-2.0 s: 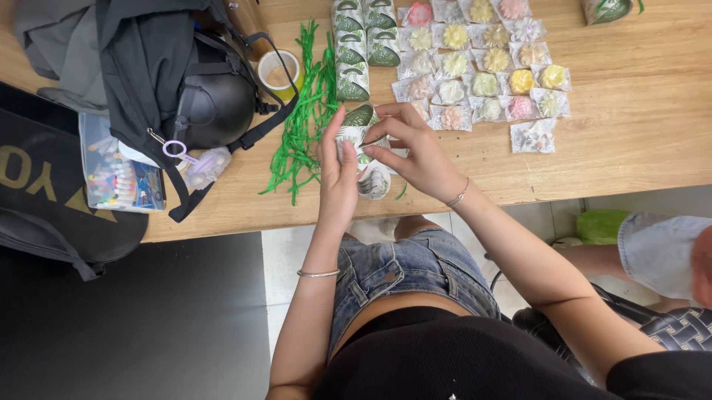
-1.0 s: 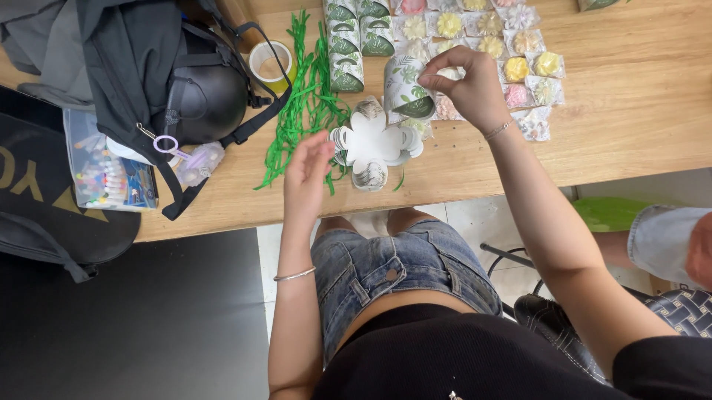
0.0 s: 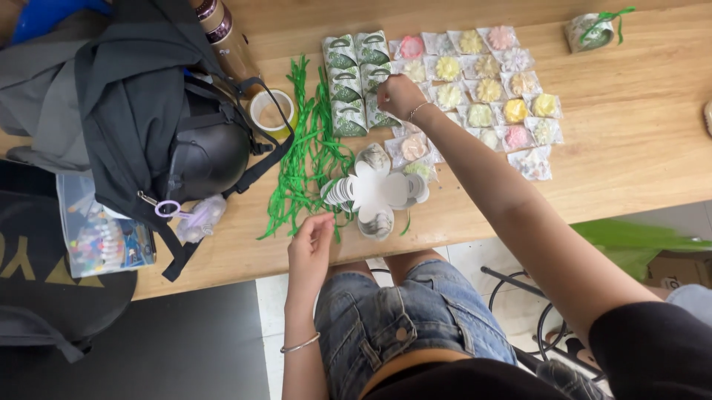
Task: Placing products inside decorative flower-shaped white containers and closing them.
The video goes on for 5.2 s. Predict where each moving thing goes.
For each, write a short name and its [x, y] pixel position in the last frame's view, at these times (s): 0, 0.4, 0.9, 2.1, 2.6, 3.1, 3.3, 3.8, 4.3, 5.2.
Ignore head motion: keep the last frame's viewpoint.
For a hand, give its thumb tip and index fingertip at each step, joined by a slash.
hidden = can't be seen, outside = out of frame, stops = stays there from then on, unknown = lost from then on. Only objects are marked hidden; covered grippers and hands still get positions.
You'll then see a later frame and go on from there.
wrapped white flower candle: [531, 164] [531, 164] [531, 164] [531, 164] [518, 159] [441, 161] [416, 169] [411, 194] [404, 204] [433, 175]
left hand: [329, 224]/[331, 216] [350, 224]/[346, 213] [367, 233]/[354, 210] [388, 231]/[377, 216] [436, 215]/[433, 195] [446, 195]/[436, 156] [421, 196]/[402, 164] [410, 209]/[398, 186] [404, 212]/[395, 190] [370, 198]/[346, 181]
right hand: [383, 109]/[381, 104] [379, 111]/[375, 104] [432, 183]/[430, 168] [532, 152]/[562, 145] [524, 167]/[540, 157] [443, 178]/[454, 160] [427, 186]/[435, 164] [430, 161]/[419, 156] [418, 179]/[407, 174] [445, 172]/[439, 169]

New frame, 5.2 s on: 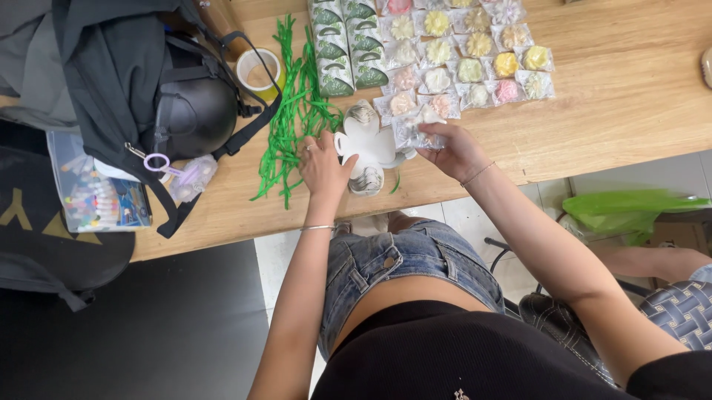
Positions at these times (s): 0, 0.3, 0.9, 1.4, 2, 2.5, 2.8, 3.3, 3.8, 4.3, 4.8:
green and white leaf-print gift box: [370, 147] [365, 147] [360, 148] [354, 144] [360, 129] [389, 136] [397, 129] [394, 142] [359, 134] [389, 139] [374, 143]
wrapped white flower candle: [417, 131] [415, 133] [409, 137] [407, 141] [401, 111] [386, 130] [386, 134] [389, 130] [353, 129] [383, 134] [387, 133]
left hand: [355, 157]/[331, 140] [338, 146]/[326, 140] [322, 146]/[315, 144] [327, 144]/[316, 145] [300, 109]/[313, 119] [411, 159]/[390, 107] [411, 156]/[384, 105] [411, 150]/[398, 131] [346, 132]/[335, 122] [382, 145]/[378, 138] [378, 147]/[365, 135]
right hand: [428, 126]/[422, 124] [426, 129]/[419, 126] [418, 135]/[411, 133] [417, 137]/[409, 136] [422, 111]/[417, 97] [401, 133]/[396, 119] [407, 129]/[402, 113] [405, 137]/[407, 122] [415, 136]/[440, 84] [407, 155]/[431, 103] [401, 152]/[413, 105]

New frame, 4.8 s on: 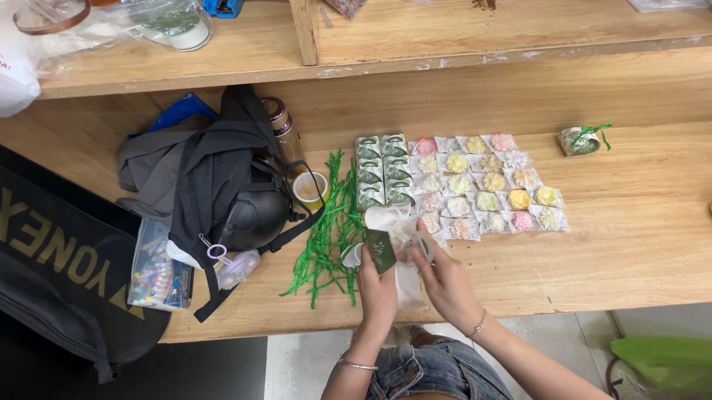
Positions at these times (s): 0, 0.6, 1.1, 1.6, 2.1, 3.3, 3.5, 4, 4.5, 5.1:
green and white leaf-print gift box: [395, 250] [395, 245] [397, 250] [405, 254] [420, 271] [418, 269] [416, 268] [413, 269] [394, 261] [397, 265]
left hand: [394, 251]/[385, 241] [399, 264]/[364, 220] [399, 262]/[370, 223] [426, 269]/[372, 230] [411, 268]/[403, 242] [406, 271]/[401, 264] [404, 269]/[400, 263] [404, 263]/[399, 256] [390, 262]/[368, 240] [398, 259]/[385, 244]
right hand: [413, 256]/[422, 221] [401, 267]/[413, 223] [407, 262]/[408, 229] [425, 253]/[420, 229] [432, 261]/[427, 253] [411, 285]/[410, 262] [417, 270]/[415, 260] [426, 265]/[424, 257] [446, 244]/[452, 222] [420, 270]/[415, 253]

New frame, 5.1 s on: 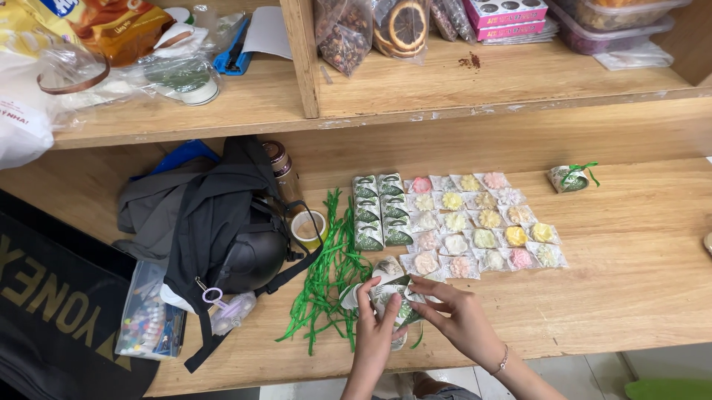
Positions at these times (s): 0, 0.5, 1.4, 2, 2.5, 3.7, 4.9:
green and white leaf-print gift box: [394, 302] [394, 306] [420, 318] [399, 258] [357, 259] [361, 253] [361, 253]
green and white leaf-print gift box: hidden hidden [386, 301] [386, 301] [366, 321] [367, 320] [356, 301]
left hand: [395, 296]/[382, 281] [394, 296]/[384, 275] [404, 323]/[381, 294] [361, 308]/[344, 288] [335, 330]/[327, 308] [339, 320]/[329, 313] [326, 289]/[324, 289]
right hand: [417, 308]/[412, 290] [415, 310]/[409, 302] [442, 313]/[440, 307] [423, 253]/[425, 248] [373, 254]/[372, 251] [439, 285]/[432, 271] [427, 307]/[432, 286]

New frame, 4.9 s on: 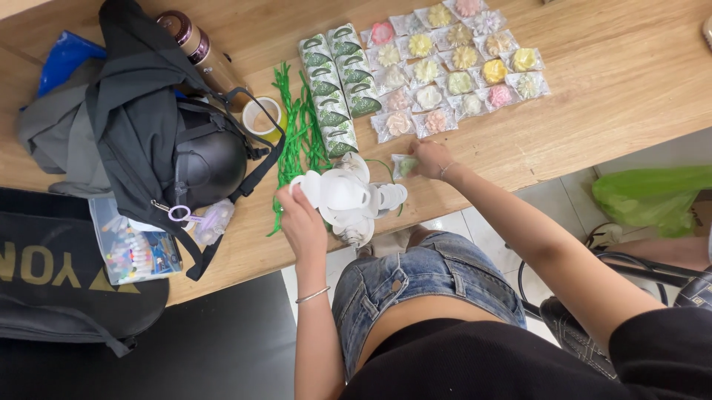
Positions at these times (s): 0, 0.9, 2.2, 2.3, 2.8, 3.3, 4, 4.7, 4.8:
green and white leaf-print gift box: [337, 192] [314, 181] [315, 169] [312, 172] [311, 173] [345, 172] [352, 185] [349, 192] [347, 189]
wrapped pale green flower candle: [406, 167] [330, 180] [307, 174] [319, 171] hidden hidden hidden hidden hidden
left hand: [300, 188]/[298, 188] [244, 197]/[258, 190] [308, 179]/[262, 163] [312, 179]/[261, 159] [323, 192]/[276, 154] [316, 179]/[281, 154] [330, 176]/[329, 166] [330, 187]/[324, 186] [329, 185]/[324, 185]
right hand: [411, 178]/[413, 155] [330, 185]/[323, 163] [346, 161]/[341, 148] [342, 167]/[336, 152] [326, 189]/[322, 158] [353, 152]/[344, 144] [353, 167]/[355, 161] [345, 196]/[335, 179] [345, 187]/[336, 177]

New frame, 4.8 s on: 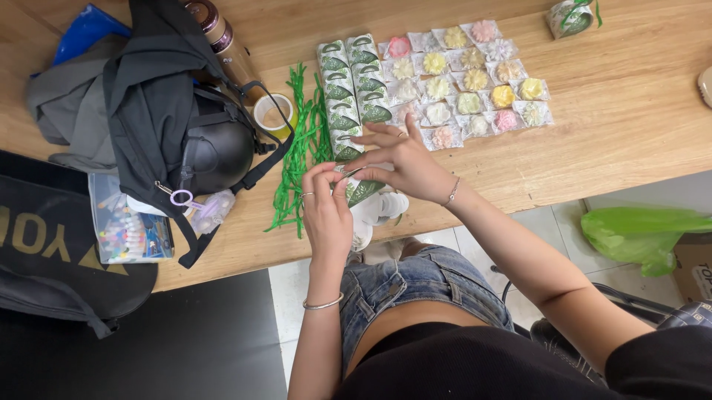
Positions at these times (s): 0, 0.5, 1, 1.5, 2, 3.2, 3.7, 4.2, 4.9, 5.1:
green and white leaf-print gift box: [360, 187] [354, 180] [350, 176] [365, 179] [347, 175] [345, 180] [344, 187] [346, 194] [338, 193] [340, 197]
left hand: [344, 180]/[339, 180] [337, 181]/[333, 180] [343, 180]/[340, 177] [348, 176]/[326, 159] [318, 177]/[310, 158] [333, 177]/[320, 159] [323, 179]/[317, 168] [335, 189]/[322, 170] [335, 185]/[313, 159] [338, 185]/[315, 161]
right hand: [360, 184]/[351, 173] [359, 181]/[348, 167] [365, 192]/[348, 153] [370, 165]/[364, 156] [399, 118]/[397, 93] [364, 176]/[356, 147] [361, 180]/[352, 167] [371, 190]/[366, 181] [356, 197]/[353, 190] [354, 200]/[356, 193]

